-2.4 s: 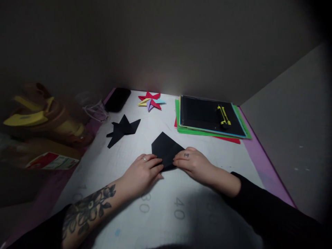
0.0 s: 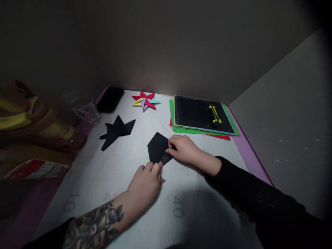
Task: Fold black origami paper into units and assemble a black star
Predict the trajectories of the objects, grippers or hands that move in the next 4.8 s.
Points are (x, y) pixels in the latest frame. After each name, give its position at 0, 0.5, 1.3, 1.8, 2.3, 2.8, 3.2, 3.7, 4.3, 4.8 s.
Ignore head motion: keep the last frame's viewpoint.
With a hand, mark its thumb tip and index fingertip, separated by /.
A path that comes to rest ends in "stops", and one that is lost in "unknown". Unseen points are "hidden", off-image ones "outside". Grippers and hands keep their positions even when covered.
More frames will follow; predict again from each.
left hand: (160, 179)/(162, 164) (142, 171)/(155, 172) (145, 169)/(154, 172) (141, 172)/(153, 176) (147, 177)/(154, 176) (147, 185)/(155, 177) (149, 189)/(157, 175) (143, 191)/(149, 182) (147, 190)/(156, 177) (146, 189)/(150, 186)
right hand: (167, 150)/(170, 150) (170, 170)/(158, 163) (169, 180)/(159, 167) (169, 189)/(156, 170) (157, 171)/(156, 169) (155, 168)/(158, 171) stops

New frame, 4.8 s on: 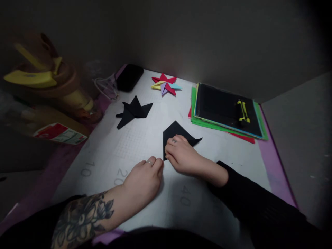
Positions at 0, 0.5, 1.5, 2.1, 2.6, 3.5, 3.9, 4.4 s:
left hand: (156, 172)/(160, 170) (158, 172)/(167, 162) (156, 172)/(160, 172) (161, 172)/(170, 158) (160, 179)/(163, 164) (168, 186)/(162, 161) (169, 184)/(165, 162) (167, 185)/(162, 162)

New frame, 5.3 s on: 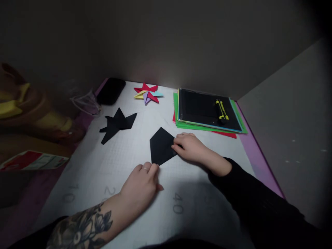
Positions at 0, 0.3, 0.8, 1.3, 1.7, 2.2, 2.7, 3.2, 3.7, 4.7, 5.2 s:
left hand: (160, 186)/(156, 172) (162, 187)/(159, 174) (161, 185)/(156, 174) (163, 181)/(158, 173) (160, 171)/(165, 163) (164, 179)/(166, 161) (164, 181)/(167, 160) (163, 181)/(166, 160) (155, 185)/(154, 170) (156, 183)/(159, 168) (151, 185)/(156, 170)
right hand: (172, 146)/(178, 150) (173, 146)/(176, 148) (172, 145)/(176, 147) (172, 144)/(177, 147) (173, 145)/(176, 146) (171, 161)/(166, 156) (182, 160)/(178, 149) (168, 177)/(166, 156) (169, 179)/(164, 160) (171, 178)/(162, 161) (172, 161)/(169, 145)

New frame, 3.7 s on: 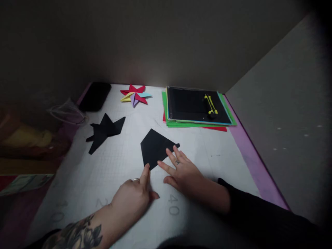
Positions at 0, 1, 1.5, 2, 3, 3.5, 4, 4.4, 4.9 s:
black folded origami paper: (155, 147) (156, 147) (152, 148) (153, 148) (153, 149) (153, 150) (151, 143) (149, 143) (150, 176)
left hand: (150, 190)/(148, 174) (150, 188)/(153, 171) (146, 190)/(150, 174) (147, 190)/(149, 172) (153, 178)/(148, 176) (153, 140)/(158, 127) (160, 175)/(166, 154) (156, 171)/(162, 149) (162, 201)/(160, 171)
right hand: (164, 181)/(158, 163) (165, 180)/(155, 164) (166, 163)/(161, 146) (168, 154)/(173, 134) (162, 175)/(152, 158) (163, 176)/(152, 159) (161, 177)/(152, 168) (158, 177)/(149, 158) (163, 218)/(150, 204)

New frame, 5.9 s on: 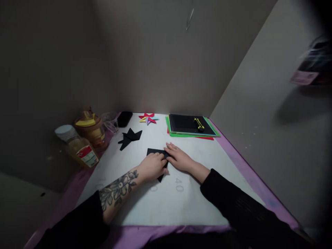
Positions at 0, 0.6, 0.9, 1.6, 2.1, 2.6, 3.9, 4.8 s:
left hand: (168, 172)/(166, 165) (168, 169)/(171, 164) (165, 169)/(170, 165) (164, 171)/(169, 163) (160, 167)/(165, 161) (159, 169)/(158, 145) (154, 160)/(157, 152) (155, 174)/(154, 155)
right hand: (168, 158)/(164, 149) (170, 162)/(165, 154) (172, 162)/(166, 153) (173, 167)/(167, 152) (176, 169)/(168, 155) (169, 189)/(159, 164) (169, 173)/(162, 157) (167, 185)/(159, 167)

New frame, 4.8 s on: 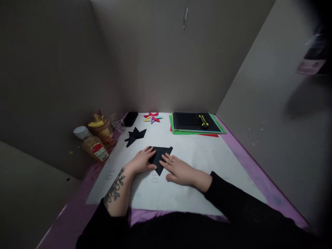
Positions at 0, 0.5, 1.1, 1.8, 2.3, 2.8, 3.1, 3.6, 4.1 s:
black folded origami paper: (160, 157) (159, 153) (159, 154) (159, 157) (158, 155) (155, 151) stops
left hand: (156, 168)/(156, 151) (158, 165)/(155, 149) (157, 161)/(155, 149) (172, 151)/(175, 145) (157, 163)/(157, 150) (147, 151)/(148, 143) (144, 147)/(138, 140) (144, 149)/(143, 140) (149, 155)/(154, 151)
right hand: (166, 177)/(160, 161) (167, 175)/(161, 160) (170, 180)/(163, 175) (169, 183)/(160, 178) (163, 158)/(161, 148) (166, 162)/(160, 155) stops

